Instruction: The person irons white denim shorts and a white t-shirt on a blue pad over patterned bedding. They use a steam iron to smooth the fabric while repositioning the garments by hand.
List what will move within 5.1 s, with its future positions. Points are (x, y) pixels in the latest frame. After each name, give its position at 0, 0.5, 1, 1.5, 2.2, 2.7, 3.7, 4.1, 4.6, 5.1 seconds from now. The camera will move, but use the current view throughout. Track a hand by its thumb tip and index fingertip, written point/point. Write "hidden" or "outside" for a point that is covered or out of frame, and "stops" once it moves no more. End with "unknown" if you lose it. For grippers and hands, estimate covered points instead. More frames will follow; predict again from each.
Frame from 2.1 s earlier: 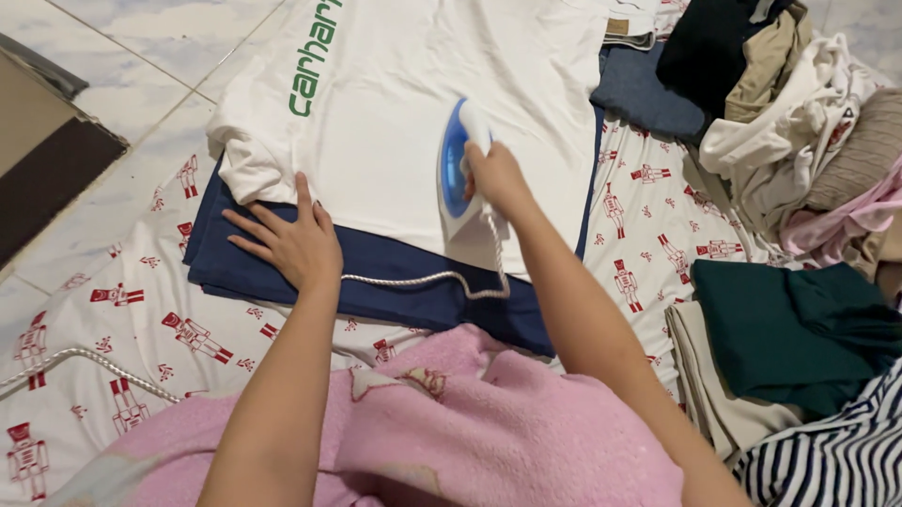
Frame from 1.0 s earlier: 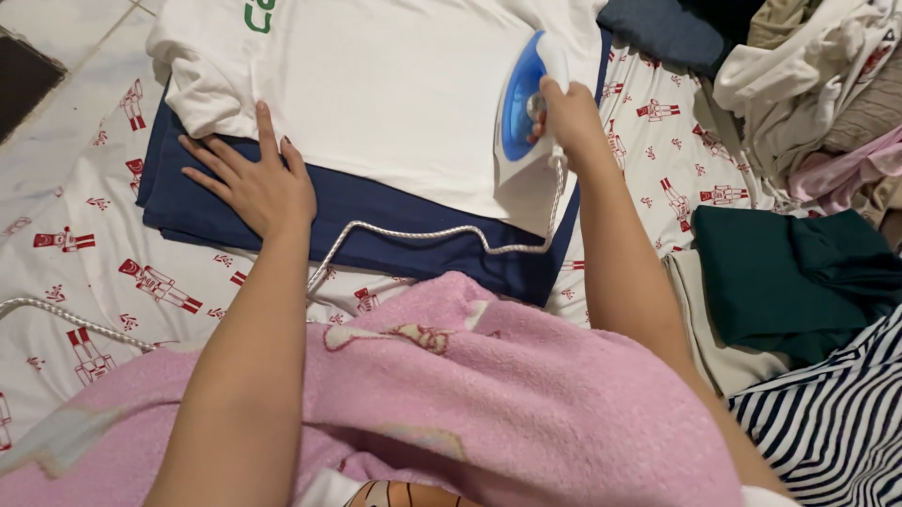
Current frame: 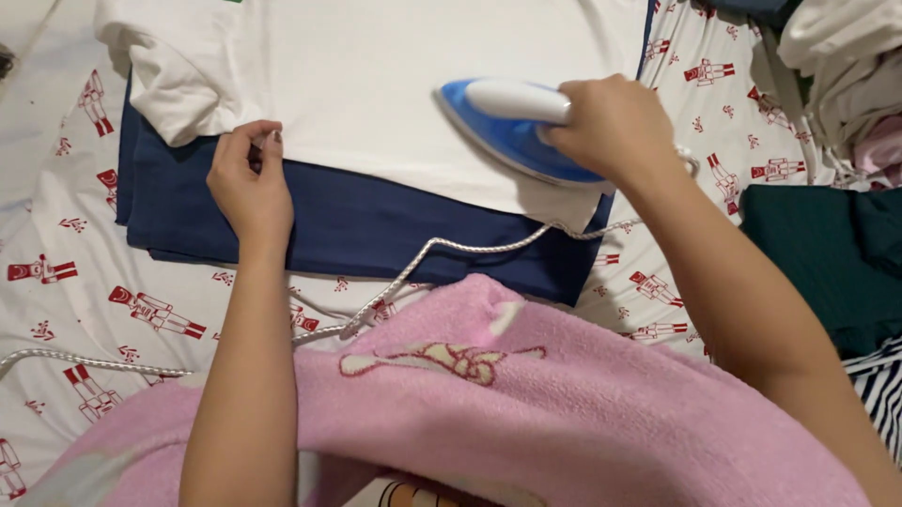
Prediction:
blue and white steam iron: (533, 130) (496, 167) (510, 198) (580, 224) (466, 150) (533, 118) (625, 145) (644, 157) (179, 250) (55, 306)
white Carhartt t-shirt: (381, 77) (409, 78) (416, 74) (415, 73) (425, 19) (409, 29) (424, 18) (444, 36) (409, 47) (409, 47)
left hand: (276, 135)/(275, 129) (290, 148)/(288, 138) (290, 147)/(290, 141) (290, 147)/(290, 140) (291, 144)/(288, 136) (288, 142)/(287, 132) (291, 143)/(288, 134) (281, 157)/(282, 150) (322, 193)/(324, 208) (182, 264)/(125, 270)
right hand: (544, 139)/(563, 116) (506, 163)/(520, 141) (525, 189)/(541, 169) (588, 218)/(609, 198) (473, 101)/(463, 122) (536, 63)/(520, 90) (642, 104)/(616, 125) (667, 121)/(640, 142) (333, 233)/(329, 205) (592, 165)/(612, 151)

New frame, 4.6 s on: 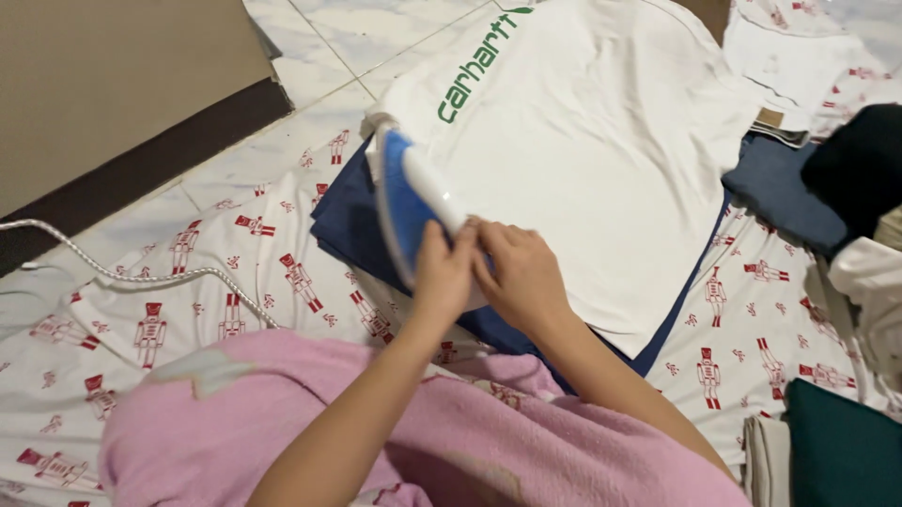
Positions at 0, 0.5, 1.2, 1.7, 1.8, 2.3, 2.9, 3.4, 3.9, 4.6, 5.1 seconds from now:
blue and white steam iron: (420, 208) (277, 229) (313, 222) stops
white Carhartt t-shirt: (578, 148) (578, 148) (584, 146) (594, 132) (597, 124) (607, 95) outside (638, 138) (639, 163) (636, 152) (633, 142)
left hand: (468, 221)/(459, 233) (335, 241)/(302, 230) (621, 315)/(629, 306) (608, 282)/(591, 256) (555, 230)/(523, 222) (392, 75)/(400, 57) outside (448, 185)/(442, 183) (467, 293)/(479, 319) (455, 117)/(444, 118) (463, 141)/(457, 131)
right hand: (474, 245)/(477, 227) (664, 283)/(685, 278) (682, 303)/(648, 326) (679, 294)/(668, 295) (719, 290)/(711, 298) (865, 242)/(840, 224) outside (772, 298)/(789, 303) (799, 324)/(830, 336) (793, 316)/(868, 329) (579, 226)/(579, 206)

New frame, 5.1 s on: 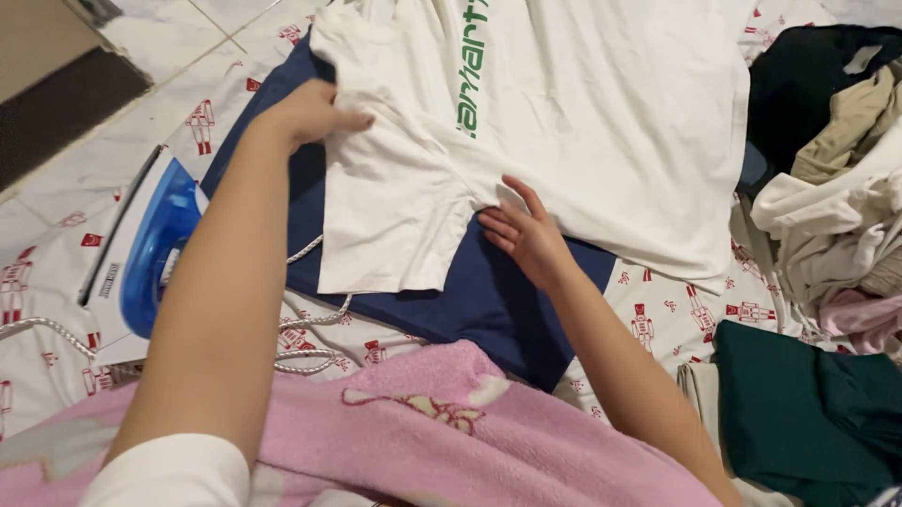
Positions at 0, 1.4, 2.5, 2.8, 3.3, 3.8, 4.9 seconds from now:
blue and white steam iron: (144, 253) (144, 253) (136, 237) (85, 294) (85, 294) (138, 283) (430, 197)
white Carhartt t-shirt: (557, 106) (546, 106) (543, 91) (523, 96) stops
left hand: (367, 116)/(361, 104) (340, 237)/(327, 233) (157, 231)/(94, 209) (146, 322)/(114, 317) (302, 460)/(313, 424) (245, 278)/(207, 252) (389, 289)/(390, 286)
right hand: (508, 205)/(507, 181) (452, 243)/(468, 205) (429, 282)/(401, 264) (419, 292)/(404, 285) (325, 296)/(303, 273) (305, 266)/(297, 275) (475, 169)/(478, 187)

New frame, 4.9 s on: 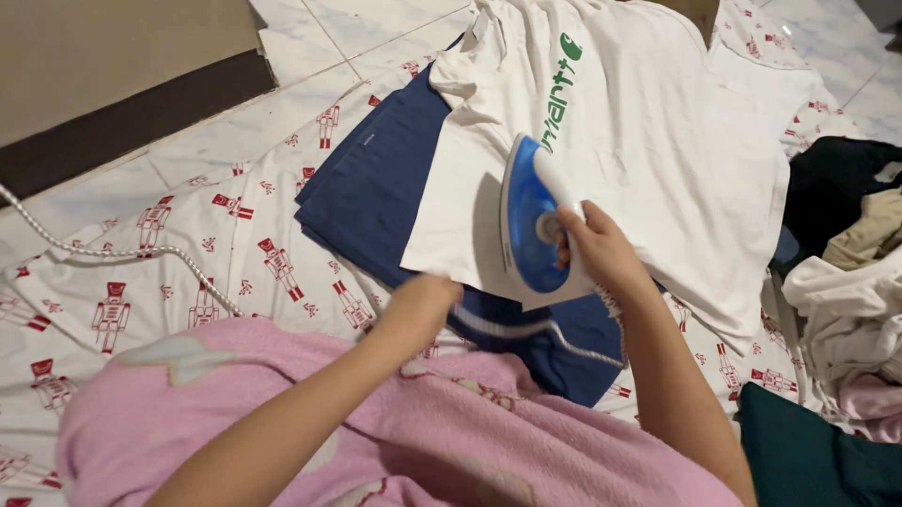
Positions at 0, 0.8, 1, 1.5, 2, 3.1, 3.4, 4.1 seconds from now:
blue and white steam iron: (544, 223) (495, 219) (494, 181) (492, 204) (474, 245) (467, 240) (473, 253) (474, 261)
left hand: (455, 300)/(455, 298) (431, 255)/(414, 258) (429, 256)/(415, 262) (424, 261)/(416, 265) (404, 228)/(406, 214) (444, 213)/(425, 166) (463, 221)/(459, 152) (441, 214)/(438, 171)
right hand: (560, 207)/(556, 224) (495, 197)/(499, 217) (490, 156)/(492, 178) (494, 177)/(498, 201) (476, 208)/(478, 230) (479, 213)/(479, 231) (473, 217)/(475, 233) (484, 223)/(480, 236)

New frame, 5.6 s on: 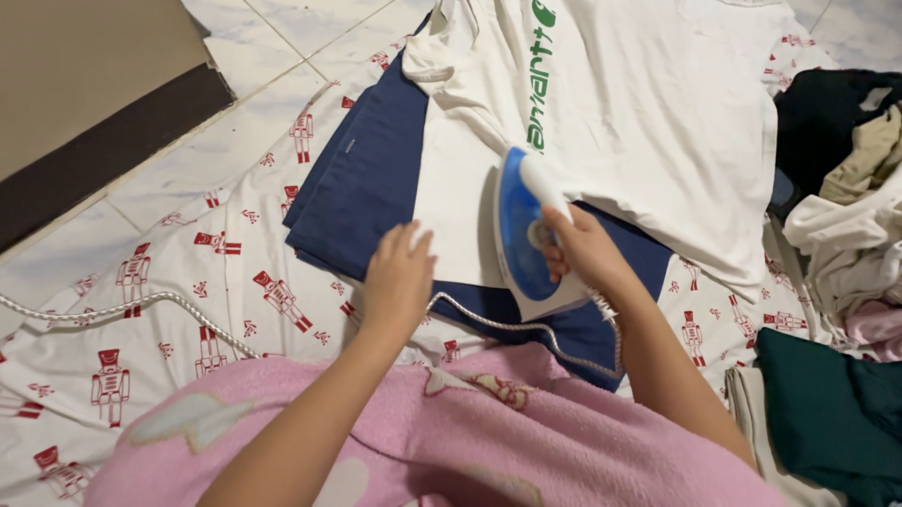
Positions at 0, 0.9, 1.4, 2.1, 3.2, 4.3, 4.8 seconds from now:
left hand: (434, 264)/(426, 234) (401, 243)/(400, 222) (409, 243)/(404, 227) (474, 270)/(453, 217) (448, 299)/(438, 244) (409, 231)/(384, 216) (415, 254)/(404, 261)

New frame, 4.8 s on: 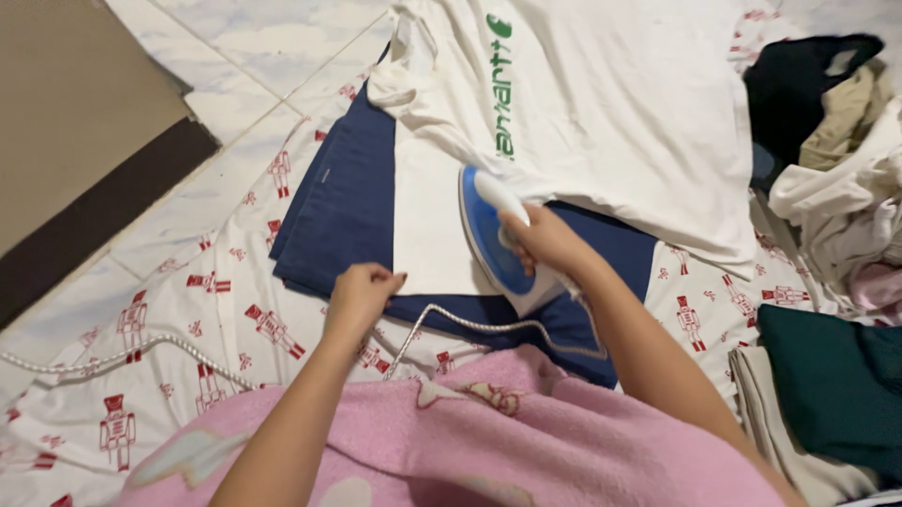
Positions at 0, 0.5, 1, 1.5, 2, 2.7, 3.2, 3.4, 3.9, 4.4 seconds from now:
blue and white steam iron: (505, 239) (518, 239) (525, 242) (499, 240) (441, 207) (466, 184) (539, 232) (566, 240) (431, 202) (423, 265)
left hand: (404, 274)/(395, 282) (399, 281)/(392, 291) (398, 281)/(391, 291) (395, 286)/(388, 297) (397, 286)/(388, 294) (397, 287)/(389, 295) (394, 287)/(385, 297) (393, 288)/(384, 294) (343, 273)/(337, 280) (337, 261)/(334, 270)
right hand: (503, 214)/(506, 232) (513, 217)/(513, 228) (521, 219)/(520, 229) (495, 217)/(495, 225) (429, 174)/(436, 192) (459, 170)/(468, 181) (536, 216)/(539, 224) (556, 222)/(561, 232) (423, 180)/(431, 197) (415, 249)/(420, 261)

